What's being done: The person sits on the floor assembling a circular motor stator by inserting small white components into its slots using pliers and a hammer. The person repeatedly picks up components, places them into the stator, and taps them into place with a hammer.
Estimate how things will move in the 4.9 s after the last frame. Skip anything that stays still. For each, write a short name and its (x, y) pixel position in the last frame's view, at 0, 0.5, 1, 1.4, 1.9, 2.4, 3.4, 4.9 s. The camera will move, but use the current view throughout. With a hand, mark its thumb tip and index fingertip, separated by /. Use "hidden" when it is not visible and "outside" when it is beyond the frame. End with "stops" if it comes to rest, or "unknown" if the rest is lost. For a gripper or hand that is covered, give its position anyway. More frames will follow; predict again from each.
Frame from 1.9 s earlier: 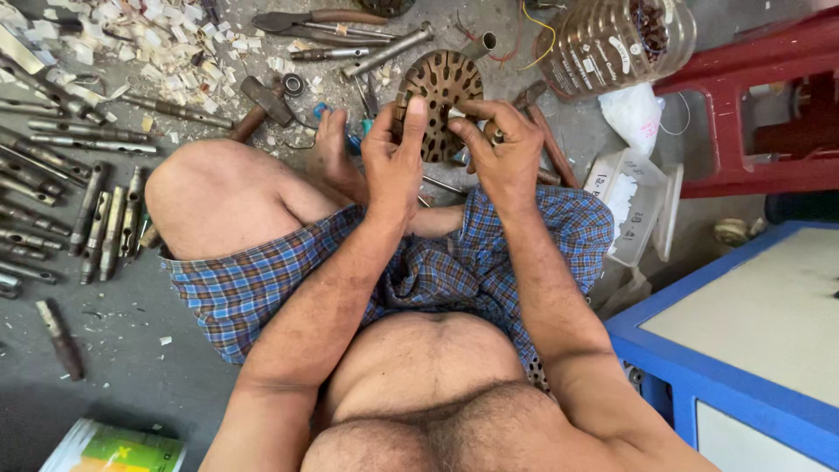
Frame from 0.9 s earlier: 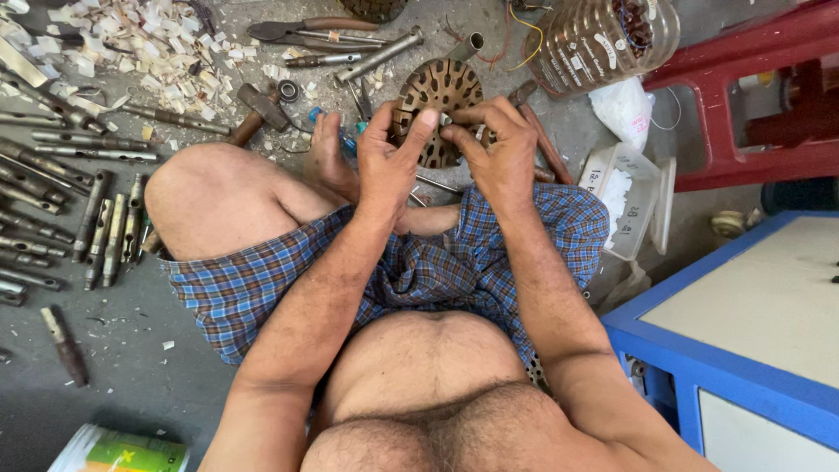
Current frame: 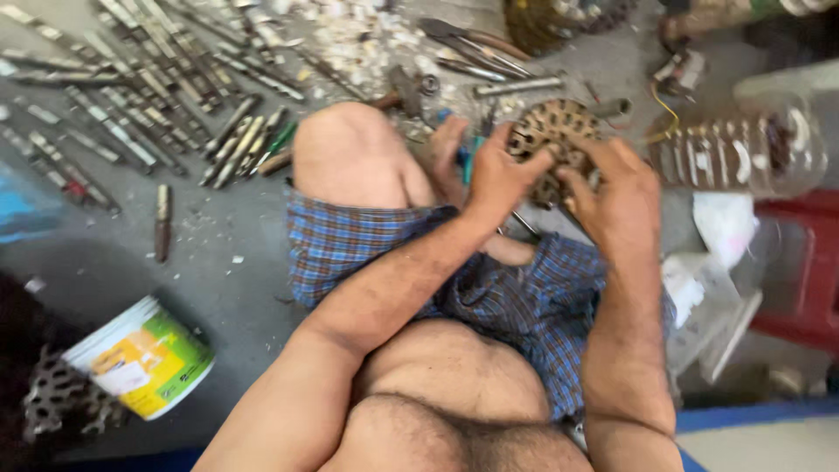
round slotted metal stator: (554, 148) (548, 166) (541, 184) (537, 197) (545, 176) (555, 153) (565, 180) (566, 182)
small white insulation strip: hidden hidden hidden outside outside (588, 140) (582, 192) (573, 192)
left hand: (550, 152)/(531, 132) (543, 161)/(532, 153) (547, 168)/(536, 164) (549, 165)/(540, 161) (547, 159)/(531, 145) (559, 154)/(546, 141) (566, 181)/(554, 168) (565, 183)/(553, 170)
right hand: (559, 173)/(572, 137) (301, 37)/(298, 25) outside outside outside (592, 153)/(608, 126) (581, 203)/(590, 186) (578, 202)/(583, 198)

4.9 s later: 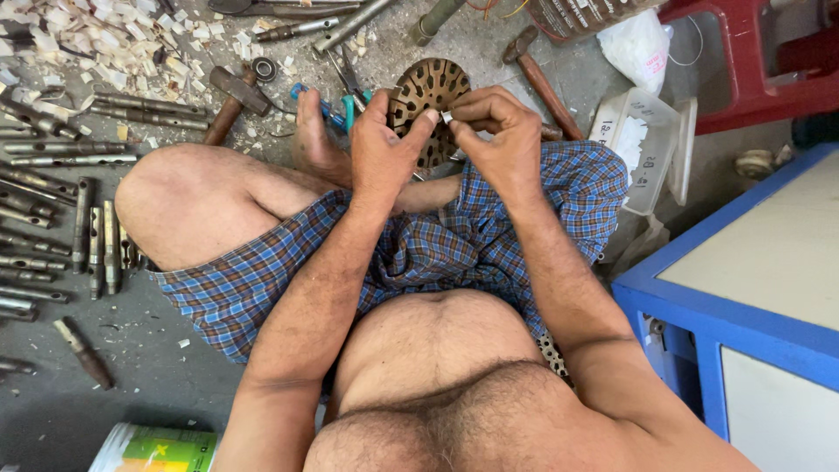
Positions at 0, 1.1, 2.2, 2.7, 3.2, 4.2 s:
round slotted metal stator: (433, 110) (427, 109) (426, 111) (428, 116) (425, 110) (403, 102)
left hand: (431, 113)/(414, 105) (426, 111)/(407, 105) (425, 112)/(406, 106) (428, 114)/(411, 108) (423, 109)/(410, 103) (405, 102)/(382, 95)
right hand: (457, 124)/(458, 118) (442, 127)/(443, 106) (445, 119)/(444, 106) (441, 124)/(440, 112) (442, 118)/(443, 106) (474, 86)/(476, 74)

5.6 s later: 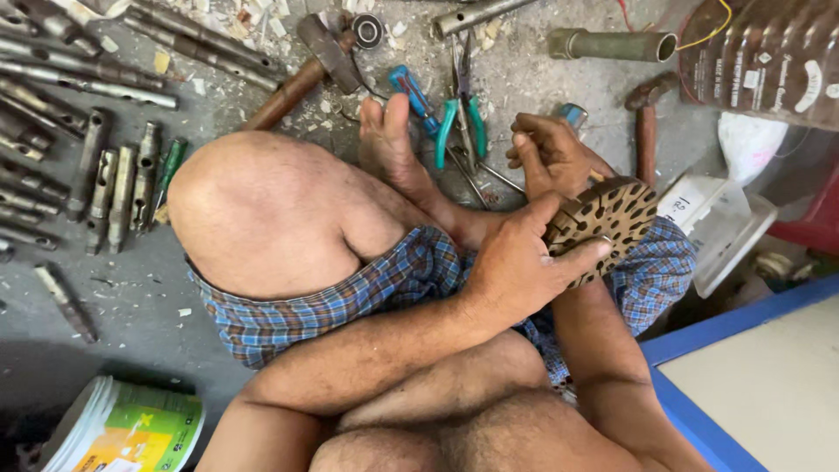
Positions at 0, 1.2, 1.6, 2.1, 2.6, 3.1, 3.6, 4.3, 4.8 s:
round slotted metal stator: (599, 229) (619, 205) (620, 196) (619, 198) (618, 197) (610, 199) (614, 199) (620, 214) (620, 218)
steel motor shaft: hidden (744, 227) (734, 274) (711, 274) (671, 264) (662, 267) (647, 265) (662, 260) (699, 276)
left hand: (610, 250)/(569, 225) (627, 221)/(577, 182) (614, 190)/(594, 179) (613, 188)/(587, 185) (606, 182)/(596, 176) (610, 188)/(590, 183) (611, 189)/(588, 186) (621, 208)/(597, 197) (624, 207)/(601, 199)
right hand: (517, 138)/(522, 121) (709, 247)/(806, 226) (729, 288)/(819, 291) (708, 292)/(778, 311) (671, 288)/(698, 286) (675, 307)/(672, 290) (640, 299)/(662, 292) (672, 298)/(684, 279) (722, 310)/(706, 286)

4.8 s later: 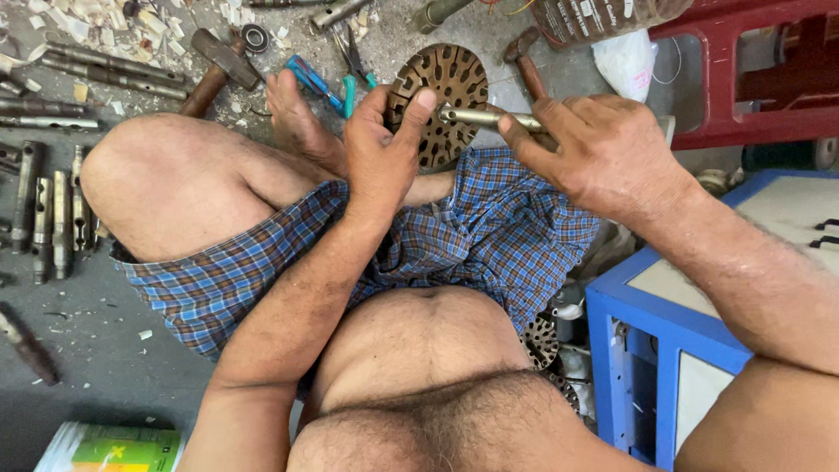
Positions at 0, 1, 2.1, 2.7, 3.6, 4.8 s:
round slotted metal stator: (439, 106) (449, 98) (446, 105) (454, 104) (456, 108) (456, 111)
left hand: (430, 92)/(422, 100) (450, 114)/(434, 96) (449, 121)/(430, 92) (453, 122)/(434, 86) (455, 121)/(437, 89) (454, 126)/(442, 97)
right hand: (538, 143)/(511, 125) (511, 165)/(531, 152) (510, 159)/(477, 128) (509, 153)/(493, 115) (532, 135)/(491, 127) (521, 157)/(487, 129)

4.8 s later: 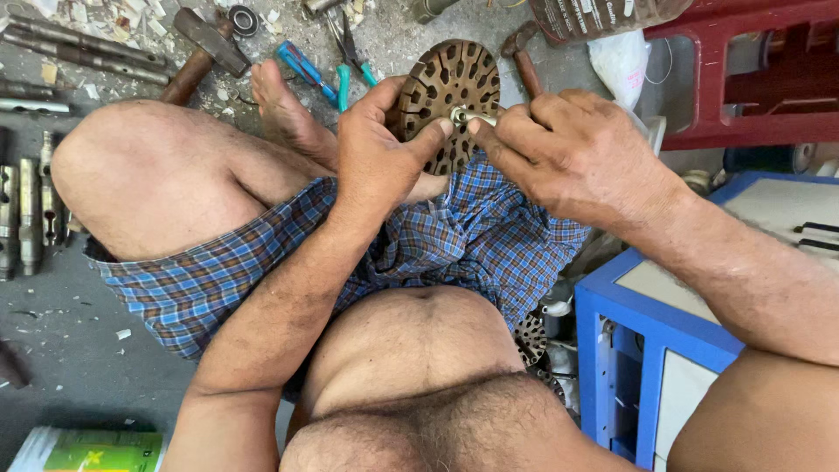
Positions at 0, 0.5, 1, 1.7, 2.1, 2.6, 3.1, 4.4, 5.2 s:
round slotted metal stator: (450, 108) (441, 103) (434, 91) (433, 91) (434, 89) (444, 97) (431, 102) (441, 114) (440, 111)
steel motor shaft: (493, 122) (482, 122) (476, 120) (478, 113) (476, 107) (460, 116) (459, 123) (450, 130) (454, 129)
left hand: (447, 123)/(434, 92) (440, 121)/(432, 92) (434, 117)/(417, 83) (432, 115)/(416, 82) (433, 118)/(419, 85) (436, 127)/(432, 85) (433, 133)/(411, 103) (442, 142)/(426, 119) (443, 137)/(419, 115)
right hand: (516, 155)/(481, 126) (487, 140)/(486, 110) (470, 129)/(485, 112) (481, 127)/(487, 97) (464, 119)/(473, 93) (454, 128)/(456, 104) (451, 135)/(461, 107) (455, 135)/(464, 136) (475, 149)/(468, 118)

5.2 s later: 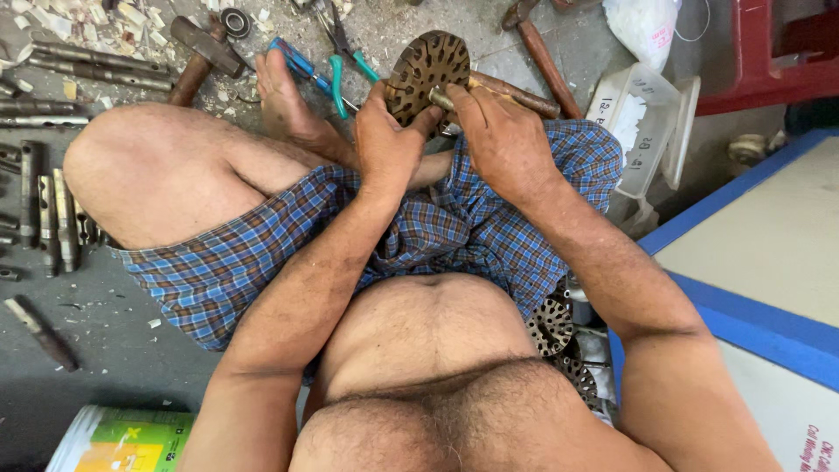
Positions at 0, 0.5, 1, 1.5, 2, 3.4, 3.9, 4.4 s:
round slotted metal stator: (427, 83) (425, 82) (426, 82) (426, 78) (423, 80) outside outside outside
steel motor shaft: (442, 100) (431, 99) (426, 94) (417, 80) (432, 89) outside outside hidden
left hand: (434, 110)/(408, 90) (427, 109)/(407, 84) (423, 107)/(401, 77) (419, 106)/(400, 74) (424, 106)/(413, 82) outside outside outside
right hand: (466, 119)/(454, 85) (456, 120)/(450, 88) (437, 115)/(449, 101) (432, 103)/(441, 122) (433, 84)/(449, 95) outside outside (477, 106)/(476, 64)

